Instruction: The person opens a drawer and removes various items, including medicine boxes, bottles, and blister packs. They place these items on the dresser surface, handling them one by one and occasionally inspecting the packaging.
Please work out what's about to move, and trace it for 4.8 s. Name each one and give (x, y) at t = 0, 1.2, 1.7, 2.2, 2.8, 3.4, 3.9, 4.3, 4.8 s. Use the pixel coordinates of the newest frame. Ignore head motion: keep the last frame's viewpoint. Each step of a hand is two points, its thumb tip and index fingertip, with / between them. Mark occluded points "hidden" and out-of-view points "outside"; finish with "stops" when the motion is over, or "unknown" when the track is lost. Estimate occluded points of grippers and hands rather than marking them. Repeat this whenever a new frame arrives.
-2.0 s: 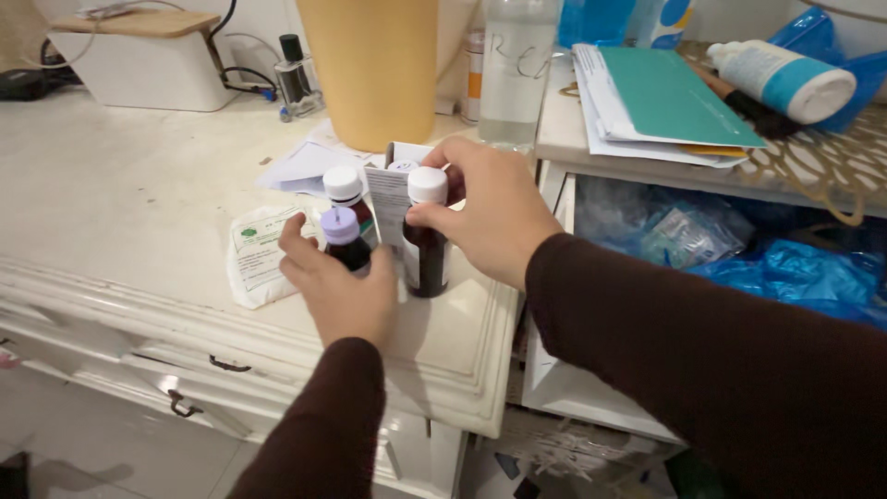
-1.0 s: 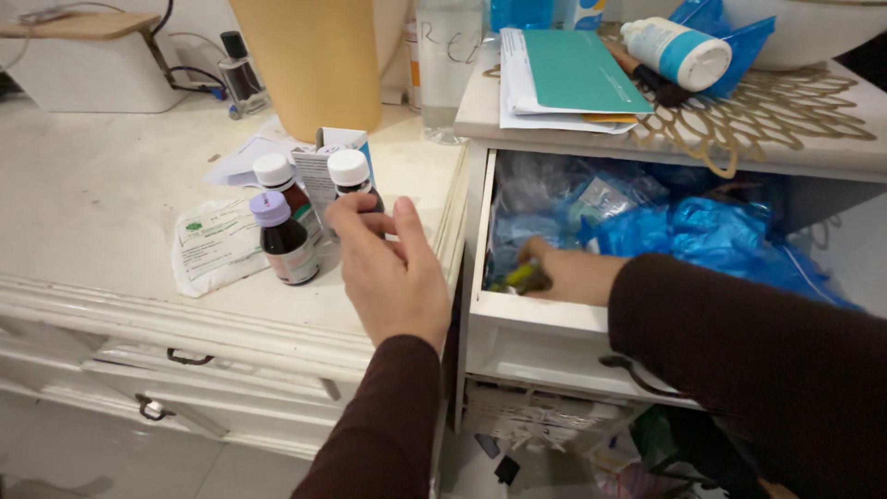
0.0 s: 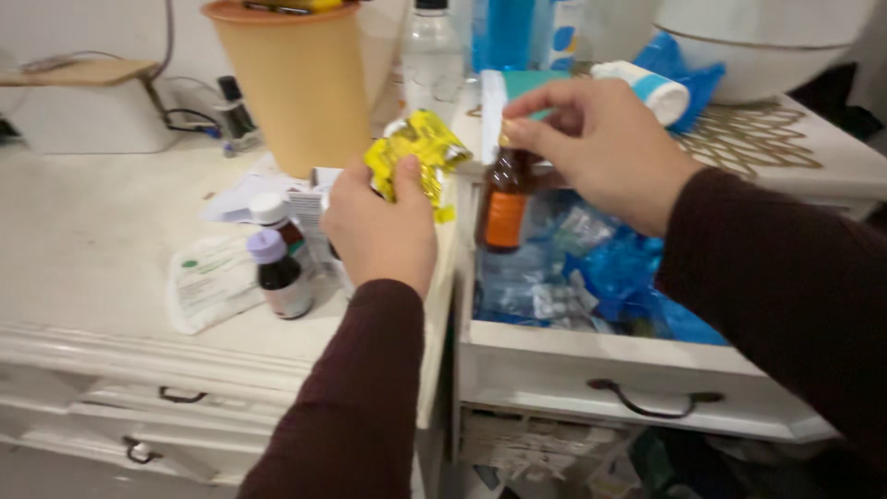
amber bottle with gold cap: (507, 194) (382, 208) stops
yellow foil blister strip: (414, 157) (316, 108) (490, 128) (588, 153) (597, 188) (606, 230) (624, 235) (630, 210) (658, 206)
left hand: (406, 159)/(388, 170) (268, 93)/(306, 123) (467, 95)/(483, 107) (529, 138)/(534, 150) (571, 173)/(561, 174) (597, 206)/(569, 194) (619, 189)/(620, 203) (603, 146)/(625, 154) (651, 145)/(657, 149)
right hand: (512, 133)/(505, 128) (353, 101)/(356, 113) (525, 99)/(509, 113) (642, 131)/(626, 137) (674, 138)/(648, 153) (626, 204)/(608, 203) (631, 196)/(647, 205) (638, 153)/(635, 157) (694, 129)/(683, 125)

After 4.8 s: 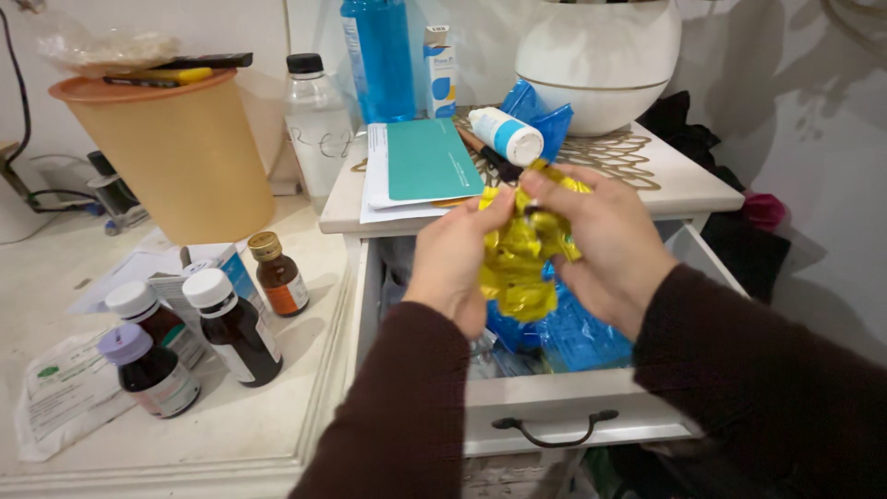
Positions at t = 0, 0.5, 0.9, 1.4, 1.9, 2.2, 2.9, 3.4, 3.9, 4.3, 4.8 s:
yellow foil blister strip: (524, 247) (541, 226) (536, 229) (526, 222) (533, 238) (506, 248) (541, 234) (530, 231) (546, 275) (515, 268) (566, 144)
crumpled yellow foil piece: hidden (619, 165) (608, 171) (599, 163) (587, 152) stops
left hand: (509, 194)/(518, 195) (510, 179)/(505, 185) (519, 199)/(503, 198) (544, 236)/(512, 221) (537, 220)/(533, 220) (498, 241)/(504, 241) (525, 220)/(533, 230) (515, 214)/(522, 223) (523, 242)/(528, 264) (501, 248)/(516, 259) (439, 257)/(467, 279)
right hand: (538, 179)/(532, 175) (610, 130)/(602, 134) (606, 126)/(599, 126) (568, 174)/(557, 190) (565, 184)/(552, 198) (608, 149)/(608, 158) (540, 224)/(534, 225) (529, 251)/(541, 254) (522, 274)/(536, 285) (549, 270)/(547, 266) (553, 184)/(562, 171)

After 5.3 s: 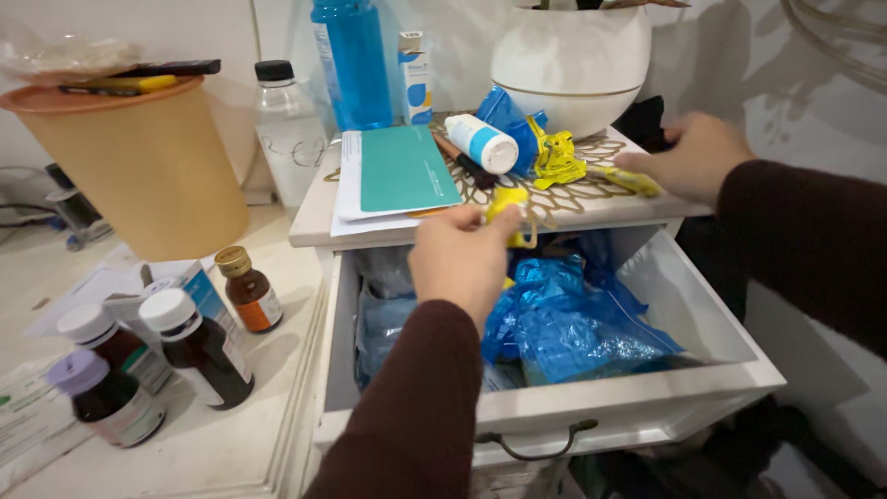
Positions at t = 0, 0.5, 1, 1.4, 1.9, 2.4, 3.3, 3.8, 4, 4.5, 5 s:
dark bottle with purple cap: (111, 402) (111, 402) (111, 402) (111, 402) (111, 402) (116, 335) (122, 296) (114, 319) (113, 337) (46, 364) (46, 364)
dark bottle with white cap and red-white label: (201, 352) (201, 352) (201, 352) (201, 352) (201, 352) (210, 336) (182, 293) (170, 299) stops
dark bottle with white cap and green label: (115, 348) (115, 348) (115, 348) (115, 348) (115, 348) (67, 323) stops
open blue and white medicine box: (161, 287) (161, 287) (161, 287) (161, 287) (161, 287) (169, 304) (141, 283) (118, 296) stops
amber bottle with gold cap: (251, 292) (251, 292) (251, 292) (251, 292) (251, 292) (242, 282) (209, 256) (208, 278) stops
crumpled yellow foil piece: (556, 158) (542, 165) (445, 217) (145, 267) (137, 316) (133, 348) (154, 314) (151, 349) (149, 366) (144, 420) (44, 474)
left hand: (509, 210)/(491, 223) (505, 208)/(505, 234) (405, 178)/(459, 190) (153, 252)/(237, 237) outside/(106, 377) (85, 353)/(144, 345) (120, 311)/(183, 319) (101, 317)/(101, 361) (124, 334)/(149, 369) (245, 392)/(219, 411) (60, 361)/(167, 342)
right hand: (627, 159)/(673, 133) (564, 179)/(554, 167) (457, 269)/(449, 254) (269, 308)/(285, 295) (202, 381)/(215, 239) (212, 382)/(291, 248) (203, 340)/(248, 242) (236, 331)/(302, 241) (256, 315)/(310, 246) (182, 383)/(186, 397) (80, 436)/(101, 432)

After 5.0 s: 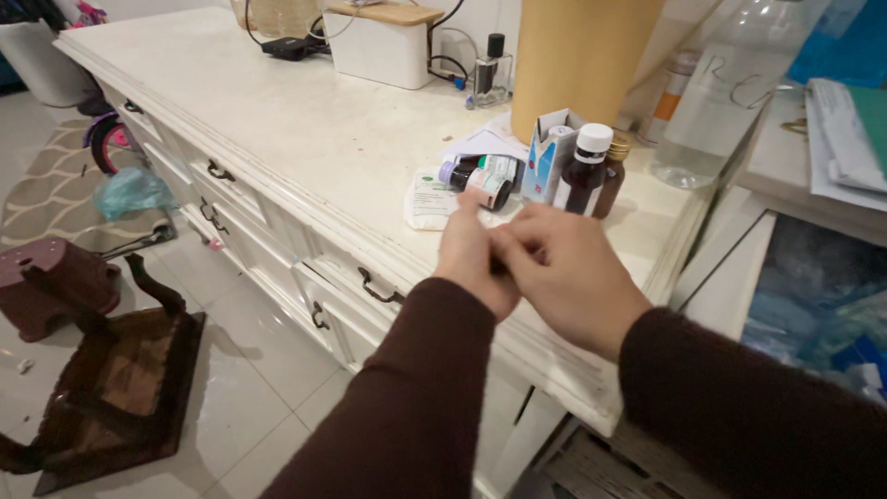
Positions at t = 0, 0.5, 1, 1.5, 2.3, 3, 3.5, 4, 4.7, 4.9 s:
crumpled yellow foil piece: (496, 261) (541, 225) (576, 242) (551, 244) (551, 244) (551, 244) (551, 244) (551, 244) (551, 244) (542, 231)
clear plastic bag: (817, 261) (817, 261) (817, 261) (812, 277) (804, 299) outside outside outside (502, 264) (468, 255)
left hand: (472, 187)/(533, 212) (439, 161)/(549, 180) (450, 204)/(459, 218) (521, 220)/(517, 229) (761, 246)/(770, 239) (844, 356)/(832, 290) (766, 303)/(754, 301) outside (422, 228)/(439, 205) (387, 227)/(402, 222)
right hand: (495, 248)/(499, 253) (529, 234)/(534, 224) (563, 224)/(576, 239) (613, 244)/(619, 224) (796, 321)/(808, 328) outside unknown

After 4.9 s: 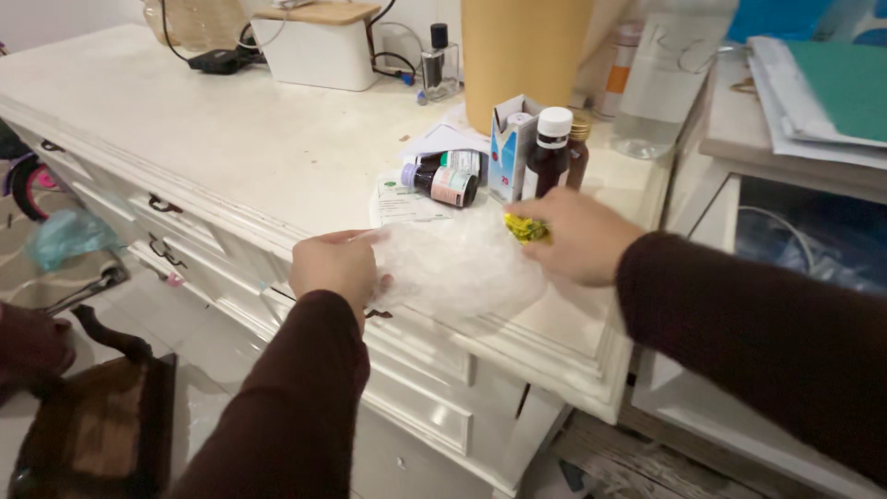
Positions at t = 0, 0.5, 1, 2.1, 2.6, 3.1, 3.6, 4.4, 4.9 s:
dark bottle with white cap and red-white label: (547, 158) (547, 158) (547, 158) (547, 158) (547, 158) (547, 158) (579, 92) (577, 125) (556, 113)
open blue and white medicine box: (511, 147) (511, 147) (511, 147) (505, 125) (502, 216) (522, 237) (478, 234) stops
crumpled yellow foil piece: (525, 227) (540, 212) (531, 234) (510, 235) (512, 219) (514, 200) (530, 195) hidden hidden
clear plastic bag: (455, 263) (448, 251) (507, 230) (523, 223) (518, 235) (532, 217) (577, 213) stops
left hand: (365, 245)/(380, 237) (347, 231)/(365, 213) (439, 179)/(449, 161) (435, 166)/(411, 177) (445, 157)/(454, 177) (476, 162)/(461, 166) (542, 80)/(509, 83) (533, 119)/(563, 150) (492, 128)/(519, 150)
right hand: (527, 247)/(514, 214) (549, 239)/(550, 233) (548, 272)/(530, 240) (504, 142)/(528, 94) (494, 205)/(491, 183) (567, 113)/(548, 83) (581, 39)/(599, 64) (567, 29)/(596, 75) (569, 43)/(567, 71)

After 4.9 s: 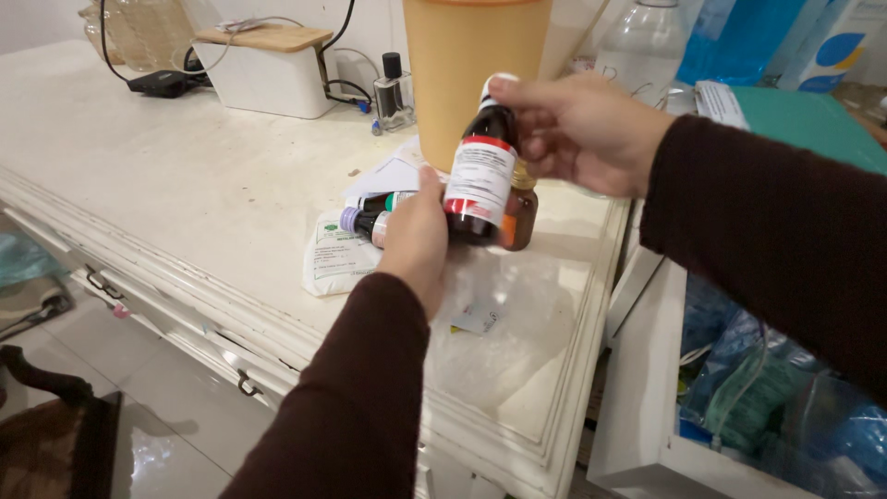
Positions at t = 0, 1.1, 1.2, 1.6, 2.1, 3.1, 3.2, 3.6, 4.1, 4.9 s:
amber bottle with gold cap: (520, 212) (527, 211) (531, 207) (537, 142) (539, 156) (520, 209) (520, 206) (528, 207) stops
left hand: (428, 172)/(462, 192) (489, 226)/(457, 233) (474, 206)/(452, 219) (534, 171)/(496, 158) (565, 194)/(523, 187) (517, 224)/(511, 222) (524, 219)/(511, 224) (536, 178)/(523, 183) (699, 248)/(678, 269) outside/(805, 275)
right hand: (496, 90)/(499, 118) (523, 194)/(529, 178) (539, 181)/(529, 166) (573, 111)/(545, 102) (563, 109)/(530, 97) (522, 195)/(521, 172) (521, 197)/(524, 177) (561, 169)/(558, 148) (702, 365)/(696, 265) outside

